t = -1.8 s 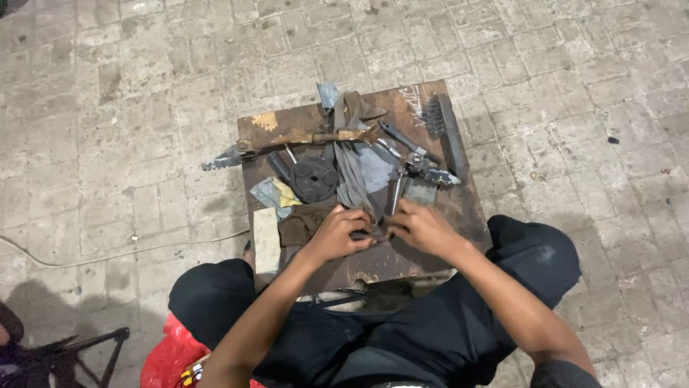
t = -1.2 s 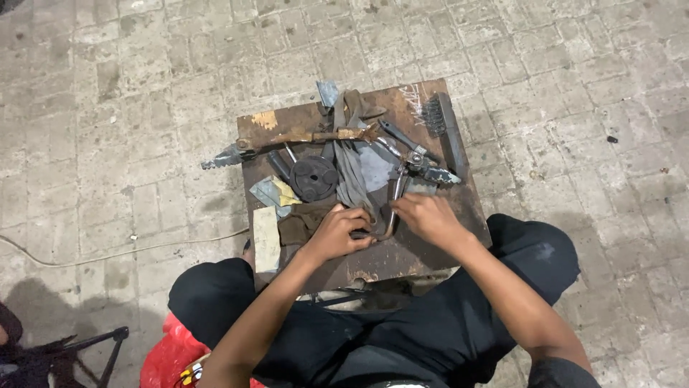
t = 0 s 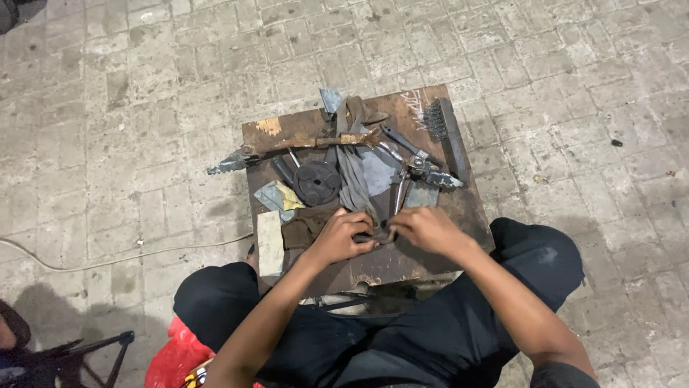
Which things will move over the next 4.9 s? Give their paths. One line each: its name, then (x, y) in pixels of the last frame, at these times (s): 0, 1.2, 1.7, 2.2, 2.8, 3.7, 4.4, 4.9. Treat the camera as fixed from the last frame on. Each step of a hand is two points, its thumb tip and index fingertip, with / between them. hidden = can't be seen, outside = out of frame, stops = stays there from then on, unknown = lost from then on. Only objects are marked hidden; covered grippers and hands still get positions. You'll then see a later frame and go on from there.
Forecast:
small dark piece of sandpaper: (385, 227) (392, 203) (385, 232) (387, 218) (383, 234) (388, 219) (384, 232) (390, 209)
right hand: (397, 227)/(394, 226) (399, 206)/(396, 204) (394, 233)/(389, 236) (398, 222)/(391, 221) (393, 237)/(390, 237) (400, 222)/(392, 220) (396, 232)/(386, 230) (403, 215)/(393, 208)

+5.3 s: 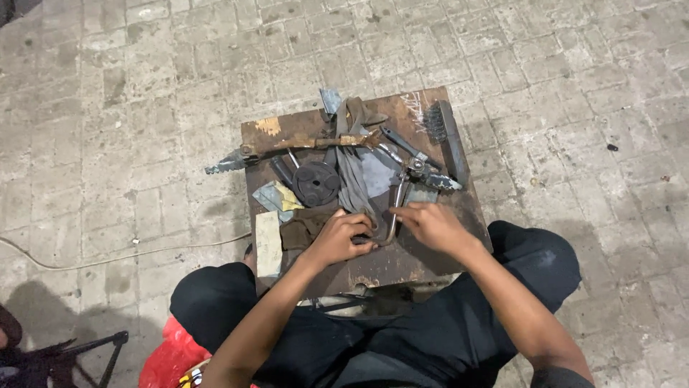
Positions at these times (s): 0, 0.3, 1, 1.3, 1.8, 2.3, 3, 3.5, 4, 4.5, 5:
small dark piece of sandpaper: (391, 213) (391, 212) (390, 214) (390, 218) (385, 233) (386, 229) (385, 232) (388, 227) (383, 240) (391, 222) (382, 241)
right hand: (403, 219)/(395, 216) (404, 216)/(397, 213) (401, 223)/(392, 215) (401, 223)/(390, 220) (395, 234)/(384, 234) (401, 231)/(388, 230) (396, 236)/(386, 233) (396, 232)/(386, 231) (396, 242)/(386, 241) (402, 228)/(392, 224) (396, 244)/(385, 243)

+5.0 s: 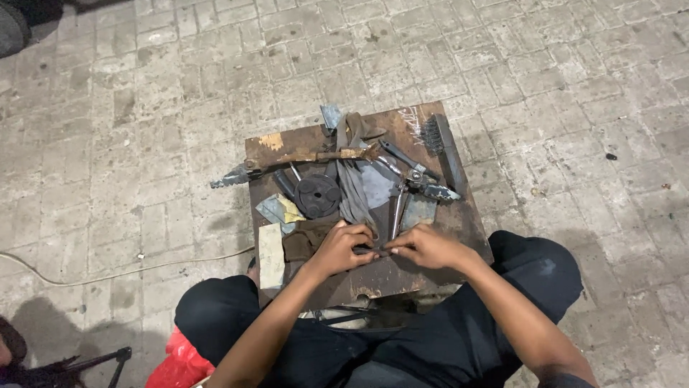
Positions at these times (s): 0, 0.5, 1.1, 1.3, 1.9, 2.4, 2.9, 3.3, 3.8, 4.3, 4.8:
small dark piece of sandpaper: (383, 249) (387, 231) (390, 229) (382, 252) (387, 235) (387, 235) (388, 234) (388, 236) (387, 240) (390, 236) (384, 255)
right hand: (397, 252)/(387, 251) (401, 236)/(390, 232) (402, 237)/(391, 232) (393, 256)/(382, 253) (400, 242)/(389, 237) (401, 243)/(391, 236) (403, 239)/(392, 233) (404, 242)/(392, 235) (401, 246)/(391, 241) (405, 242)/(394, 236) (399, 255)/(387, 252)

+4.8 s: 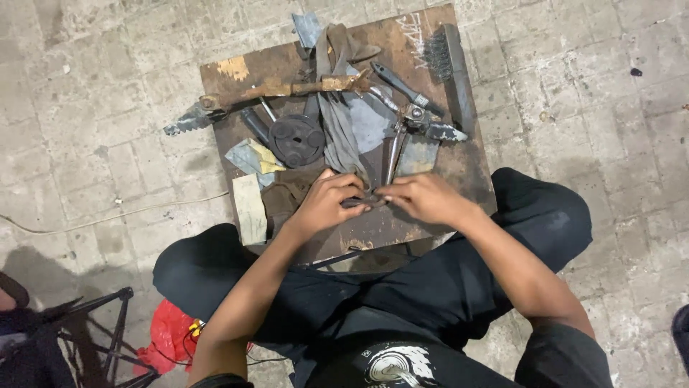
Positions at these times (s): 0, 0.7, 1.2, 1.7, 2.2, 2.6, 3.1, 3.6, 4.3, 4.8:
small dark piece of sandpaper: (375, 196) (377, 183) (378, 176) (381, 174) (373, 192) (375, 193) (386, 165) (373, 192) (372, 187) (382, 147)
right hand: (392, 195)/(379, 192) (392, 188)/(380, 183) (392, 182)/(382, 179) (393, 181)/(382, 173) (391, 198)/(375, 194) (391, 195)/(376, 192) (400, 173)/(385, 164) (388, 195)/(373, 193) (388, 192)/(375, 190) (399, 159)/(384, 148)

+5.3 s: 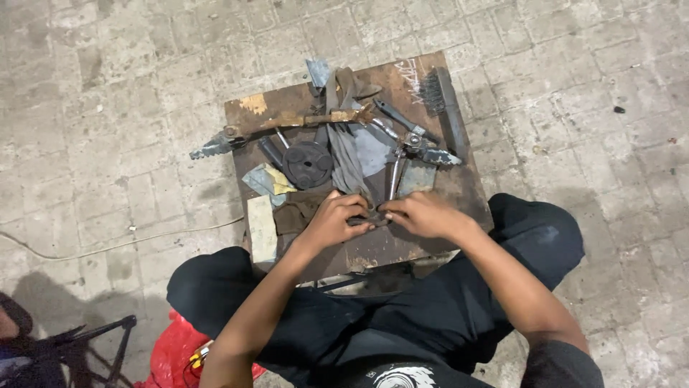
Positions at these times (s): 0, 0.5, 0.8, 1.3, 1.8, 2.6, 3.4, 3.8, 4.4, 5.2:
small dark piece of sandpaper: (379, 211) (389, 175) (387, 177) (383, 181) (384, 195) (389, 181) (385, 199) (383, 205) (385, 202) (390, 187)
right hand: (390, 215)/(386, 213) (408, 184)/(394, 176) (399, 189)/(391, 186) (396, 193)/(385, 186) (401, 206)/(387, 195) (403, 188)/(394, 182) (395, 200)/(389, 201) (391, 207)/(388, 207) (394, 204)/(393, 207) (401, 190)/(394, 189)

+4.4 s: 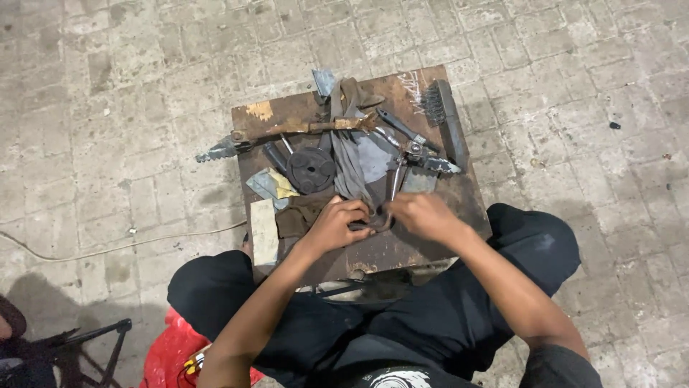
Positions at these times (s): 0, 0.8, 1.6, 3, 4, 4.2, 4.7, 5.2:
small dark piece of sandpaper: (383, 209) (388, 194) (382, 213) (383, 207) (393, 191) (388, 196) (389, 187) (382, 215)
right hand: (392, 211)/(392, 213) (400, 197)/(393, 196) (394, 216)/(393, 217) (394, 207)/(391, 210) (399, 196)/(397, 197) (398, 201)/(394, 203) (400, 192)/(394, 190) (394, 215)/(387, 218)

